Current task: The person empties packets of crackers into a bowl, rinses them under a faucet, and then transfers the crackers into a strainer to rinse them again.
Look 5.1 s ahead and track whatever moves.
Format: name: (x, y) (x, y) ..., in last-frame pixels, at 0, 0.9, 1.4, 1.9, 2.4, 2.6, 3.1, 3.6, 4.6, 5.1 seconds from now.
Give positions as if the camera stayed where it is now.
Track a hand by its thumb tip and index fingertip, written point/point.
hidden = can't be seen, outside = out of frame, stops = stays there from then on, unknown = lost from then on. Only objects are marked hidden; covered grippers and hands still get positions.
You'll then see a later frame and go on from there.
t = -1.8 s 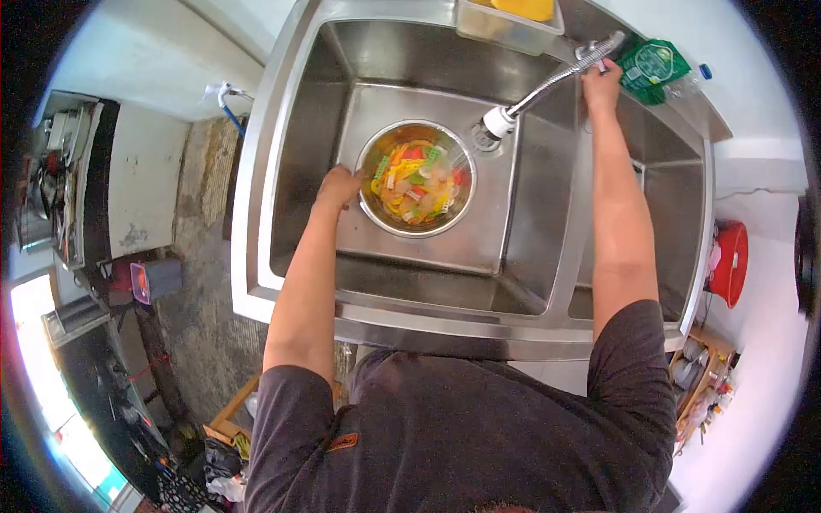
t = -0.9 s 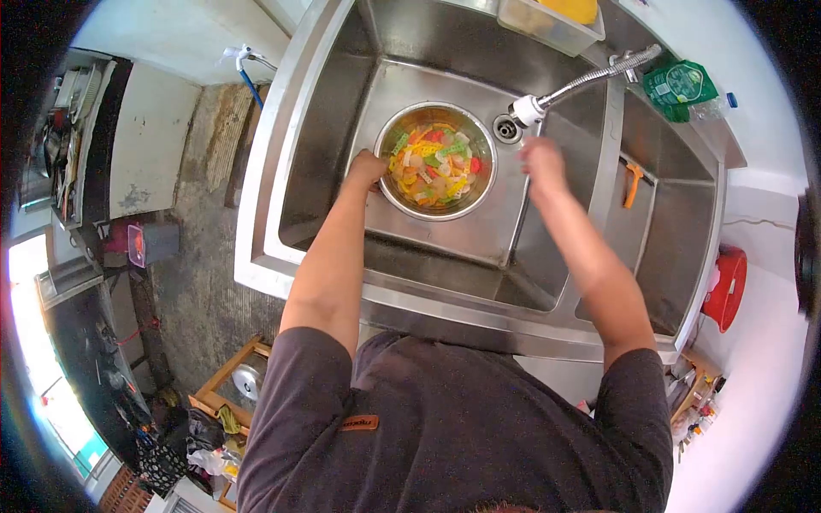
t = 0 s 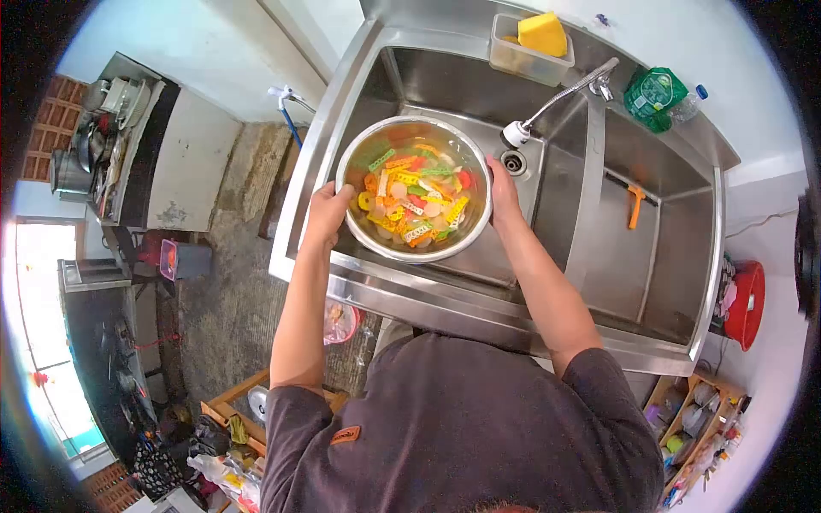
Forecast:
steel bowl of colorful crackers: (414, 190) (427, 208) (426, 206) (425, 204) (428, 202) (429, 201) (428, 202) (425, 204) (436, 201) (444, 198)
left hand: (351, 189)/(355, 184) (359, 201)/(360, 204) (361, 196)/(360, 203) (361, 194)/(355, 208) (366, 189)/(361, 205) (369, 189)/(363, 205) (368, 188)/(361, 206) (368, 185)/(358, 204) (383, 179)/(370, 198) (398, 171)/(379, 190)
right hand: (490, 157)/(474, 159) (506, 169)/(487, 157) (505, 167)/(482, 154) (506, 168)/(481, 155) (506, 169)/(484, 159) (506, 168)/(483, 159) (491, 173)/(481, 157) (461, 189)/(458, 166) (427, 207)/(442, 165) (429, 206)/(444, 165)

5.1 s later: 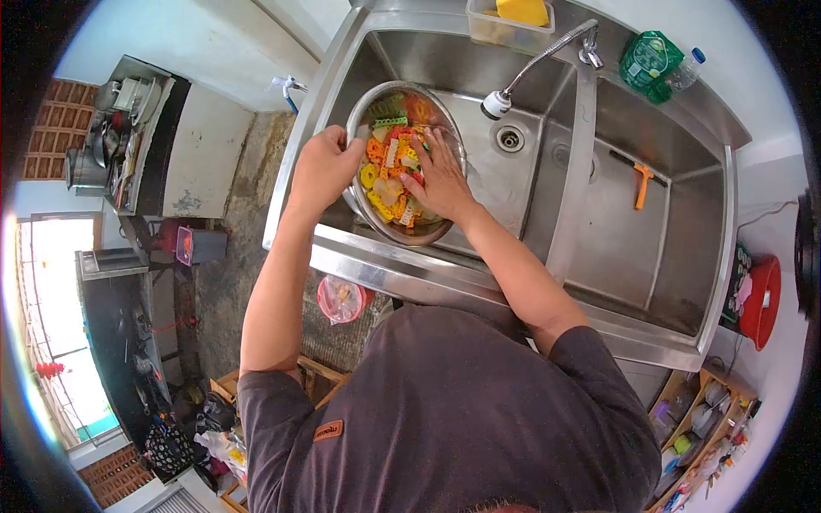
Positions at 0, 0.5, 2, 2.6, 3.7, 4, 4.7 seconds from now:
steel bowl of colorful crackers: (405, 163) (409, 162) (411, 158) (413, 157) (415, 153) (437, 153) (448, 148)
left hand: (357, 139)/(343, 158) (368, 135)/(351, 151) (384, 123)/(361, 140) (389, 122)/(368, 138) (376, 123)/(363, 138) (387, 133)/(388, 143) (408, 151)/(411, 155)
right hand: (404, 175)/(419, 136) (404, 173)/(420, 136) (404, 169)/(425, 132) (405, 167)/(426, 131) (413, 167)/(429, 133) (459, 165)/(462, 147) (601, 61)/(592, 63)

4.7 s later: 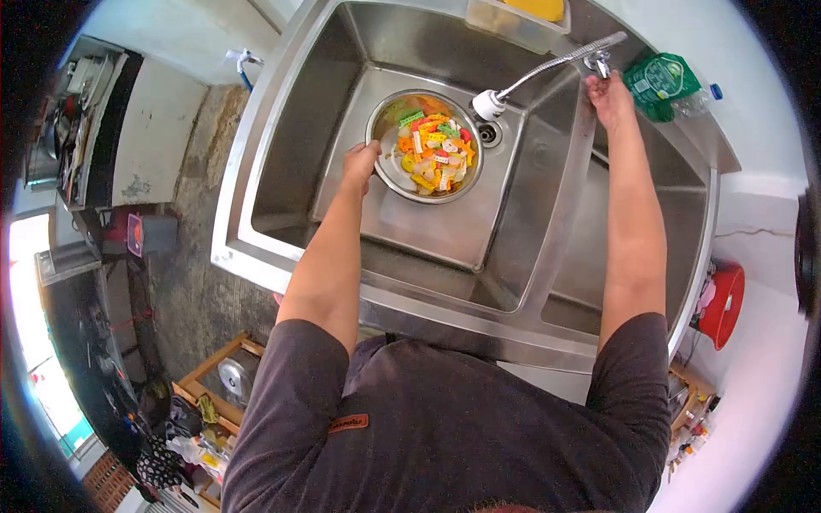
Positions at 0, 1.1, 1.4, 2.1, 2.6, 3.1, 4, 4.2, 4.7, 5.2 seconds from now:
left hand: (378, 147)/(381, 151) (365, 131)/(356, 148) (335, 119)/(327, 130) (351, 126)/(338, 133) (355, 125)/(341, 132) (355, 126)/(343, 134) stops
right hand: (610, 72)/(599, 71) (450, 122)/(446, 127) (425, 149)/(452, 117) (396, 182)/(382, 149) (418, 153)/(428, 132) (423, 163)/(419, 132) (414, 176)/(425, 139) (415, 151)/(424, 122) (401, 161)/(402, 132) (411, 167)/(418, 143)

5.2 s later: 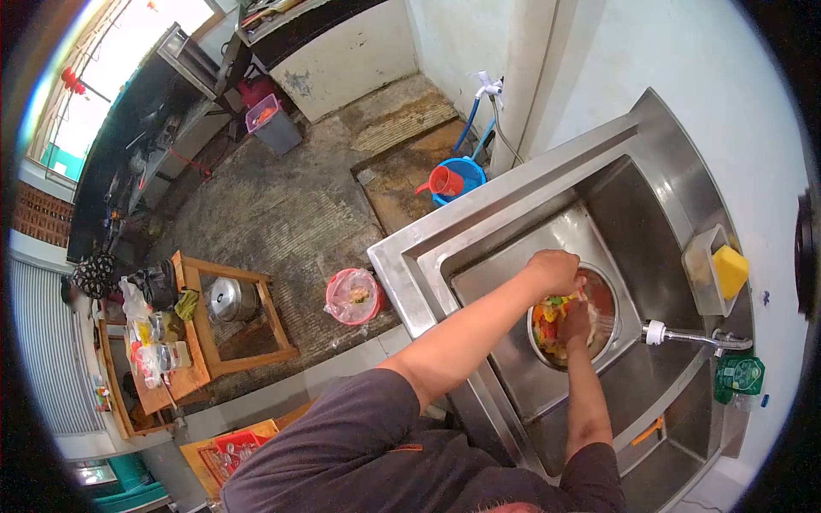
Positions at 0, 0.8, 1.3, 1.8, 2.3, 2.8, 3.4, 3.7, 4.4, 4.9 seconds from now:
left hand: (582, 283)/(565, 272) (584, 281)/(565, 269) (581, 280)/(562, 269) (584, 281)/(566, 270) (583, 281)/(565, 271) (581, 277)/(563, 268) (555, 286)/(534, 282) (538, 290)/(529, 284) (564, 275)/(542, 273) (581, 278)/(549, 266)
right hand: (555, 315)/(572, 301) (559, 326)/(586, 299) (549, 315)/(572, 294) (549, 338)/(574, 308) (545, 304)/(567, 287) (573, 313)/(577, 302) (606, 334)/(616, 333) (600, 331)/(604, 332) (625, 313)/(617, 307) (610, 303)/(610, 289)

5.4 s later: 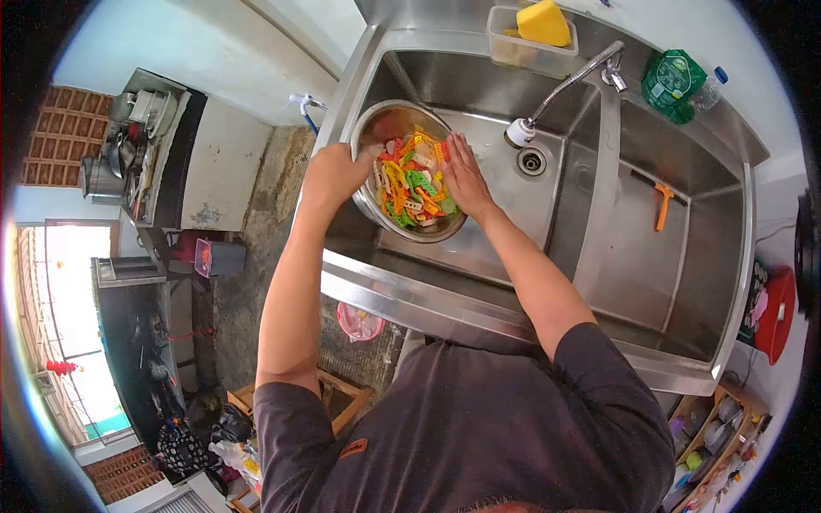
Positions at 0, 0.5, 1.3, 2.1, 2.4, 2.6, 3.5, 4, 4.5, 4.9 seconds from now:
steel bowl of colorful crackers: (409, 171) (412, 170) (421, 166) (429, 166) (426, 166) (429, 169) (456, 183) (442, 191) (428, 194) (428, 194)
left hand: (365, 153)/(347, 163) (377, 147)/(353, 155) (408, 133)/(377, 145) (420, 134)/(403, 138) (407, 137)/(396, 139) (404, 141)/(389, 145) (414, 185)/(413, 185) (421, 181)/(406, 189) (322, 346)/(328, 340) (330, 391)/(334, 387)
right hand: (443, 163)/(450, 136) (429, 176)/(438, 142) (417, 181)/(433, 140) (414, 179)/(429, 142) (415, 180)/(429, 142) (420, 183)/(433, 147) (516, 160)/(514, 173) (604, 80)/(619, 77) (617, 68)/(610, 68) (584, 80)/(584, 83)

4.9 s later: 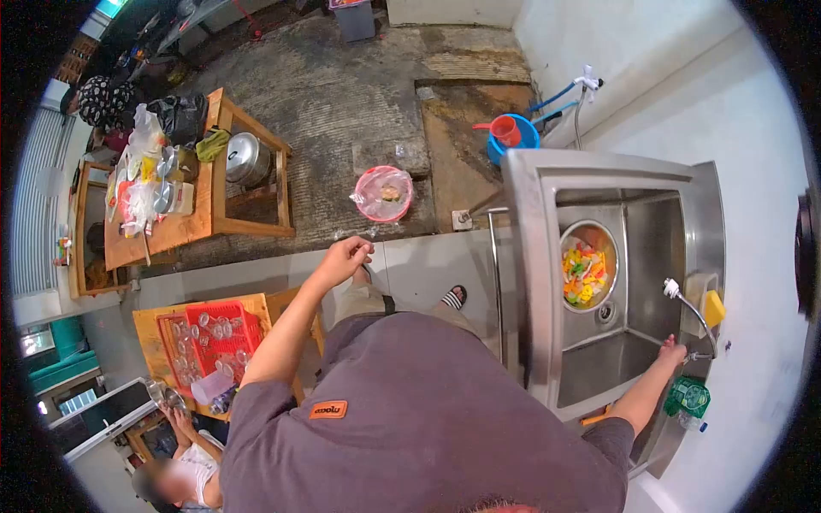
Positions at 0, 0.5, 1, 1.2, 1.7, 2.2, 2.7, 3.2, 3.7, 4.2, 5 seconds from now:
left hand: (368, 247)/(371, 248) (252, 194)/(257, 193) (228, 197)/(230, 204) (215, 192)/(213, 203) (237, 66)/(234, 74) (287, 14)/(283, 21) outside outside outside outside outside
right hand: (680, 342)/(676, 340) (608, 212)/(619, 214) (392, 79)/(396, 72) (352, 89)/(358, 89) (347, 91)/(353, 96) (367, 49)/(372, 56) (403, 3)/(407, 10) outside outside outside outside

